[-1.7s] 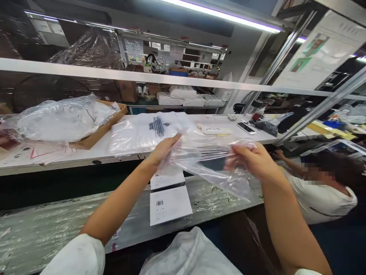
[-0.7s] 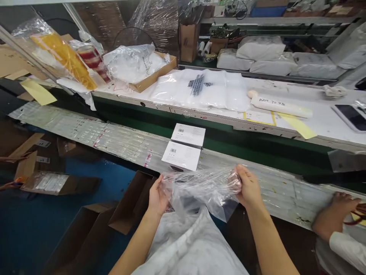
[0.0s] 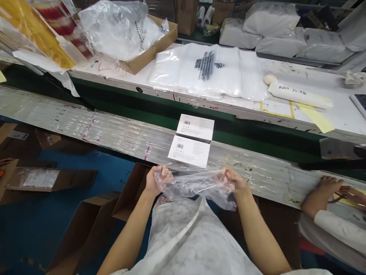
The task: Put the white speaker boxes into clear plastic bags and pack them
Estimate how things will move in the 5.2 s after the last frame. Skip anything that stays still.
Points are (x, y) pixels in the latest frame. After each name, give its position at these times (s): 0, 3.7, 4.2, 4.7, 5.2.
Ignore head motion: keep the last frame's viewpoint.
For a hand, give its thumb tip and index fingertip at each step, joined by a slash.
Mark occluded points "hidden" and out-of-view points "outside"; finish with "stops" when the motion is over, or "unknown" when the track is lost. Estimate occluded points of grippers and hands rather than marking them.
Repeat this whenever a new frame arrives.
white speaker box: (189, 152) (125, 123) (126, 119) stops
clear plastic bag: (196, 187) (125, 124) (124, 116) stops
clear plastic bag: hidden hidden hidden (191, 58) (152, 96)
left hand: (163, 165)/(163, 175) (114, 121)/(109, 118) (111, 97)/(108, 90) (178, 60)/(176, 34) (148, 19)/(156, 18)
right hand: (222, 169)/(223, 176) (132, 136)/(131, 123) (173, 75)/(178, 71) (199, 11)/(198, 43) (207, 74)/(210, 74)

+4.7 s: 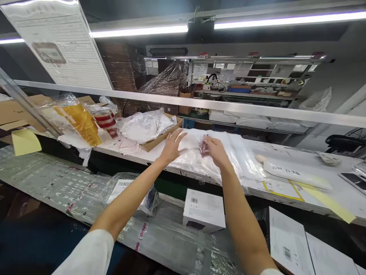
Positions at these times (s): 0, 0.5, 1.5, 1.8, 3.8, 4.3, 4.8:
white speaker box: (204, 210) (204, 210) (204, 210) (204, 210) hidden hidden (171, 225)
clear plastic bag: (197, 151) (168, 190) (167, 254) (175, 263) hidden hidden (172, 224)
left hand: (187, 149)/(186, 135) (174, 147)/(177, 142) (163, 211)/(158, 210) (164, 238)/(158, 240) unknown
right hand: (203, 133)/(203, 145) (216, 175)/(216, 169) (197, 236)/(195, 253) (218, 235)/(211, 245) unknown

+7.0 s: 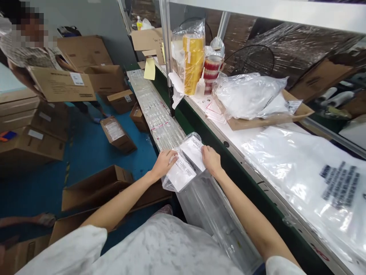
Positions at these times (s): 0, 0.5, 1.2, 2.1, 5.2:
white speaker box: (194, 151) (193, 154) (196, 156) (195, 156) (145, 184)
white speaker box: (179, 171) (174, 171) (175, 175) (170, 172) (124, 192)
clear plastic bag: (194, 149) (194, 154) (197, 156) (197, 158) (147, 188)
clear plastic bag: (177, 173) (176, 175) (174, 177) (169, 176) (125, 197)
left hand: (177, 157)/(177, 154) (185, 163)/(184, 166) (175, 159)/(181, 158) (181, 175)/(181, 172) (126, 202)/(124, 206)
right hand: (203, 151)/(200, 150) (184, 151)/(188, 152) (182, 157)/(186, 155) (179, 154)/(186, 153) (152, 198)/(153, 200)

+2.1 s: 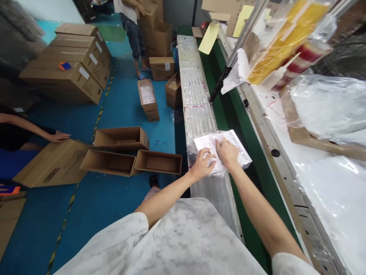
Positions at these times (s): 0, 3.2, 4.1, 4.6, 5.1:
white speaker box: (233, 149) (166, 153) (167, 158) (175, 161) (177, 159)
white speaker box: (209, 154) (148, 152) (154, 159) (166, 159) (168, 157)
clear plastic bag: (235, 151) (166, 157) (167, 160) (176, 161) (177, 159)
clear plastic bag: (207, 157) (148, 156) (153, 161) (166, 160) (168, 157)
left hand: (215, 161)/(215, 158) (142, 160)/(139, 163) (153, 158)/(155, 159) (167, 167)/(166, 165) unknown
right hand: (217, 141)/(222, 142) (169, 167)/(169, 169) (167, 169)/(167, 171) (175, 166)/(176, 165) (168, 178)/(170, 175)

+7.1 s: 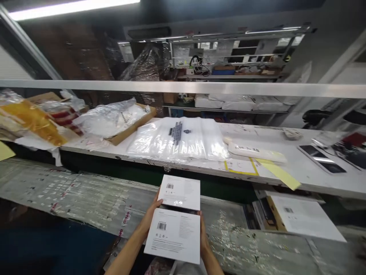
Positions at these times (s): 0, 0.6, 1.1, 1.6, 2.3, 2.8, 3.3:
white speaker box: (173, 235) (150, 229) stops
white speaker box: (180, 192) (162, 193) stops
clear plastic bag: hidden hidden (145, 139) (162, 160) outside outside outside
left hand: (164, 198)/(165, 188) (135, 142)/(134, 141) (136, 124)/(142, 120) (141, 142)/(143, 150) (159, 208)/(164, 207) (137, 259)/(150, 259) outside

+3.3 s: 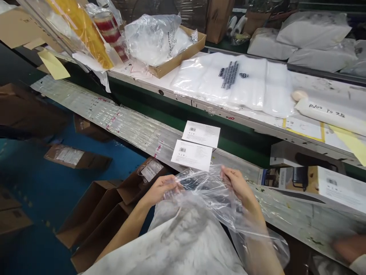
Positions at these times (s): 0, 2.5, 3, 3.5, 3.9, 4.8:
white speaker box: (192, 156) hidden hidden (155, 172) (136, 129) (138, 122)
clear plastic bag: (217, 202) hidden hidden (153, 172) (135, 130) (133, 121)

